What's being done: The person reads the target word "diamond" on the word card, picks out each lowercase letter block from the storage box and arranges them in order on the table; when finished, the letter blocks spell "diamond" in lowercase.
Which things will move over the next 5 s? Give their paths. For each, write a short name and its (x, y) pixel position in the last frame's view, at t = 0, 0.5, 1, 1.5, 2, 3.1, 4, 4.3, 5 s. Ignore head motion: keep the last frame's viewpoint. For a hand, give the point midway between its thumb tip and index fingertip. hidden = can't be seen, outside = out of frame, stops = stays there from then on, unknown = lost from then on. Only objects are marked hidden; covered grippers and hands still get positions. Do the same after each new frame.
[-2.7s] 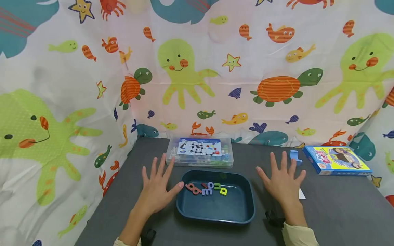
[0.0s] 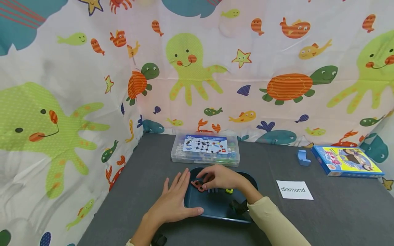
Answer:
reddish-brown letter d block: (201, 188) (202, 188) (202, 189) (201, 189) (200, 189) (200, 186) (200, 185) (207, 181) (236, 172)
right hand: (201, 182) (202, 187) (204, 190) (204, 189) (202, 190) (202, 181) (202, 179) (208, 175) (236, 166)

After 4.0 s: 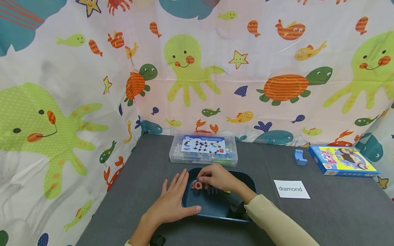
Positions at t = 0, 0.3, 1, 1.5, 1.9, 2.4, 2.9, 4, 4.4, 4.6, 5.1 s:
reddish-brown letter d block: (198, 185) (205, 181) (233, 172) (258, 178) (278, 191) (288, 203) stops
right hand: (200, 179) (206, 175) (234, 166) (257, 171) (277, 183) (286, 195) (284, 196) (277, 163) (251, 149) (240, 146) (218, 155)

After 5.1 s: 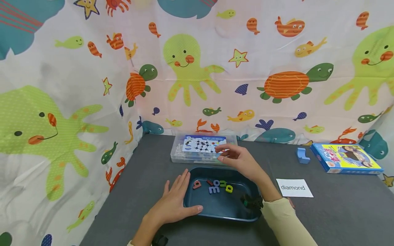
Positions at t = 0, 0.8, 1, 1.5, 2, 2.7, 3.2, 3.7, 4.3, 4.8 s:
right hand: (219, 154) (214, 178) (214, 180) (213, 183) (212, 185) (209, 184) (208, 184) (207, 184) (205, 184) (205, 177)

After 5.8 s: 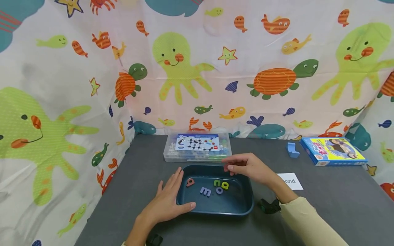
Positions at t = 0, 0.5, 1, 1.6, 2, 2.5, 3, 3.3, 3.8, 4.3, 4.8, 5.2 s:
dark red letter i block: (225, 165) (243, 170) (260, 169) (282, 181) (289, 189) (287, 196) stops
right hand: (226, 164) (244, 167) (261, 166) (283, 176) (288, 184) (286, 190) (285, 191) (286, 191) (287, 178) (278, 160) (257, 149) (235, 150)

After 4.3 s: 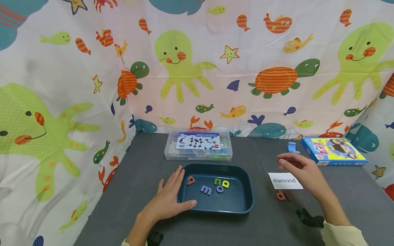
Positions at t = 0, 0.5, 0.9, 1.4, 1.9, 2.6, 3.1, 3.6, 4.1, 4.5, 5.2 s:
lavender letter o block: (220, 189) (220, 189) (220, 189) (220, 189) (220, 189) (219, 189) (218, 190) (217, 189) (217, 190) (216, 190) (210, 179)
right hand: (279, 159) (258, 148) (236, 148) (217, 163) (216, 182) (218, 188) (218, 190) (217, 191) (215, 190) (216, 190) (211, 179)

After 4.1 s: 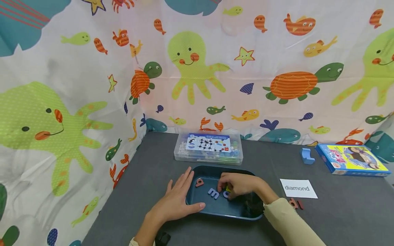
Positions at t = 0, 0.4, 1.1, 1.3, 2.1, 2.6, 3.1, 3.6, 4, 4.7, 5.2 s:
lavender letter o block: (227, 194) (225, 194) (220, 182) (221, 178) (235, 173) (252, 173) (273, 177) (296, 187) (308, 193) (310, 201) (310, 200)
right hand: (224, 194) (226, 193) (220, 182) (220, 177) (235, 173) (252, 172) (272, 176) (294, 186) (305, 191) (309, 199) (308, 198)

